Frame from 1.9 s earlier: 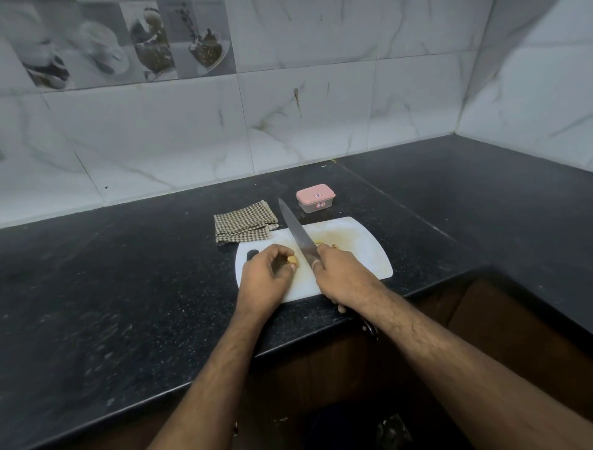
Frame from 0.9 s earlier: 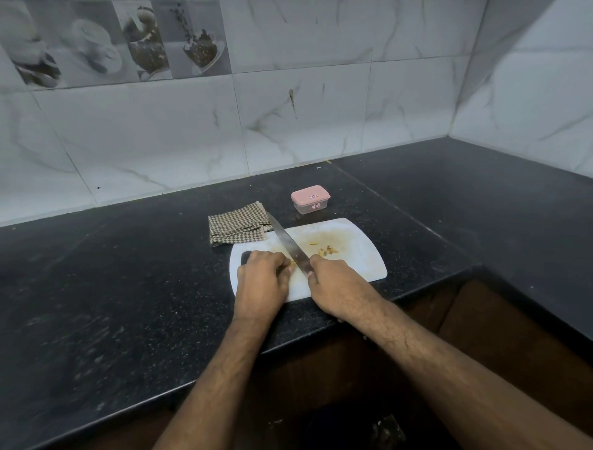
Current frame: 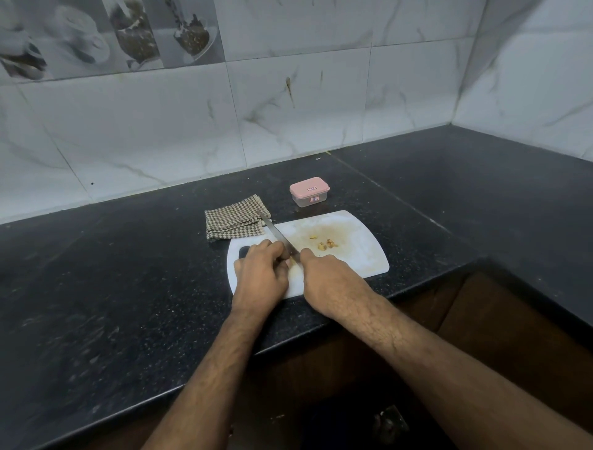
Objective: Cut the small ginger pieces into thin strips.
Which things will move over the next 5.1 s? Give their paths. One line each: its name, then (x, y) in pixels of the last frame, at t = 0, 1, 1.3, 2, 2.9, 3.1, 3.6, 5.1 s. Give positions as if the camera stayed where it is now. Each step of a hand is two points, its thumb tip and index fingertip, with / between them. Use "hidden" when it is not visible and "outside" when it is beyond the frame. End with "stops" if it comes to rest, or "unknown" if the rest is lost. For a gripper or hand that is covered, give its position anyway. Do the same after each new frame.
large kitchen knife with black handle: (292, 251) (308, 243) (301, 244) (311, 250) (295, 251) (295, 254) (296, 251) (302, 252)
small peeled ginger piece: (289, 262) (280, 254) (273, 251) (278, 256) (281, 258) (281, 259) (281, 257) (290, 261)
left hand: (282, 263)/(286, 264) (282, 254)/(282, 245) (275, 251)/(276, 241) (277, 255)/(281, 245) (285, 263)/(281, 252) (283, 259)/(280, 252) (280, 264)/(280, 251) (291, 258)/(287, 247)
right hand: (312, 275)/(304, 261) (318, 258)/(316, 254) (313, 258)/(313, 257) (335, 260)/(326, 255) (311, 261)/(311, 260) (311, 266)/(308, 262) (309, 262)/(310, 265) (315, 262)/(314, 263)

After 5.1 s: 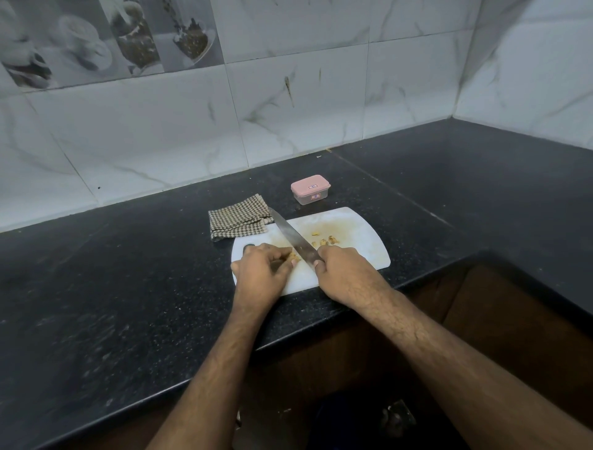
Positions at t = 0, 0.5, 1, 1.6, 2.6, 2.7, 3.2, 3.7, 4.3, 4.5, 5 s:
left hand: (293, 255)/(289, 244) (290, 253)/(290, 253) (288, 256)/(291, 257) (288, 258)/(290, 255) (288, 256)/(288, 252) (288, 255)/(288, 250) (289, 255)/(284, 249) (289, 255)/(288, 254) stops
right hand: (317, 258)/(316, 259) (319, 264)/(315, 263) (317, 267)/(314, 260) (324, 274)/(312, 256) (321, 269)/(312, 256) (322, 269)/(315, 260) (325, 263)/(319, 258) (326, 270)/(320, 262) (326, 277)/(314, 264) (320, 272)/(315, 263) (324, 270)/(321, 261)

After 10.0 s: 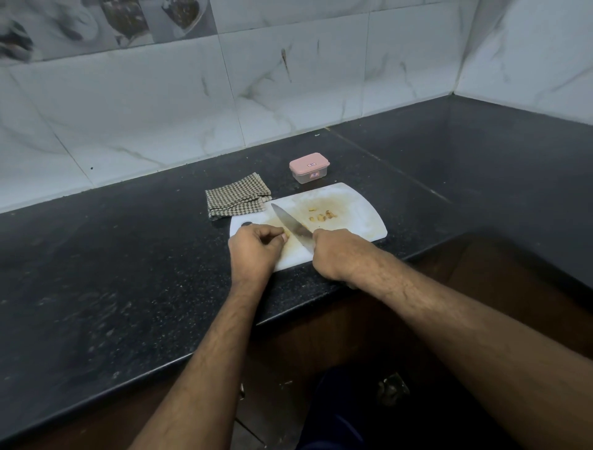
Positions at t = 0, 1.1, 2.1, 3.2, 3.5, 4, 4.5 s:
large kitchen knife with black handle: (302, 234) (293, 231) (296, 231) (292, 230) (290, 228) (286, 227) (284, 227)
right hand: (319, 252)/(316, 239) (315, 251)/(312, 240) (315, 247)/(309, 233) (314, 254)/(304, 234) (311, 252)/(301, 232) (306, 244)/(304, 237) (305, 243)/(303, 237)

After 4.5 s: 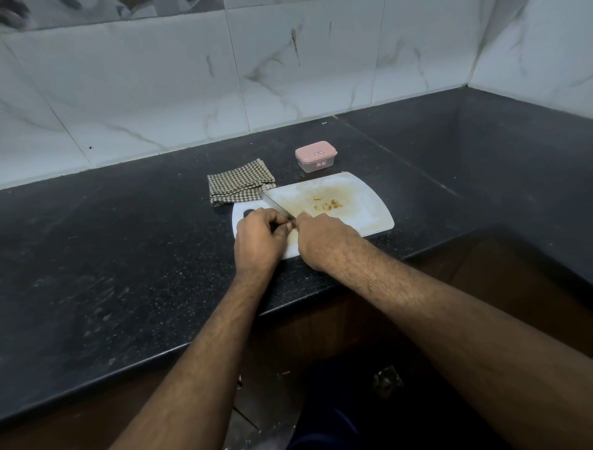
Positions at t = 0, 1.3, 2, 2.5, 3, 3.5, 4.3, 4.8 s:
large kitchen knife with black handle: (288, 216) (312, 208) (323, 211) (326, 211) (322, 215) (318, 215) (310, 194) (300, 206)
left hand: (287, 223)/(289, 222) (293, 223)/(288, 219) (300, 209)/(283, 193) (312, 216)/(307, 197) (300, 198)/(301, 195) (283, 189)/(280, 184) (293, 225)/(278, 213) (296, 230)/(284, 228)
right hand: (310, 234)/(307, 228) (332, 212)/(332, 208) (340, 222)/(336, 203) (345, 213)/(337, 192) (344, 218)/(336, 205) (337, 214)/(331, 201) (334, 200)/(340, 202) (320, 213)/(328, 214)

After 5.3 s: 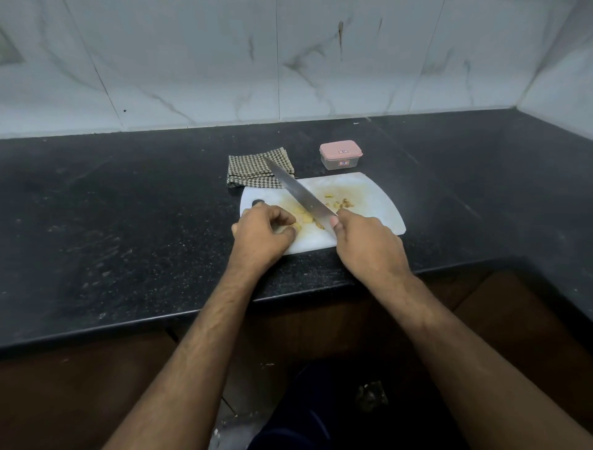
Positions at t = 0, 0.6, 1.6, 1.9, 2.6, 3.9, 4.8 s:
large kitchen knife with black handle: (315, 207) (311, 223) (313, 226) (311, 223) (309, 226) stops
right hand: (335, 214)/(340, 225) (328, 229)/(330, 232) (330, 236)/(332, 237) (330, 234)/(327, 230) (328, 242)/(326, 236) (330, 245)/(326, 238) (323, 238)/(321, 229)

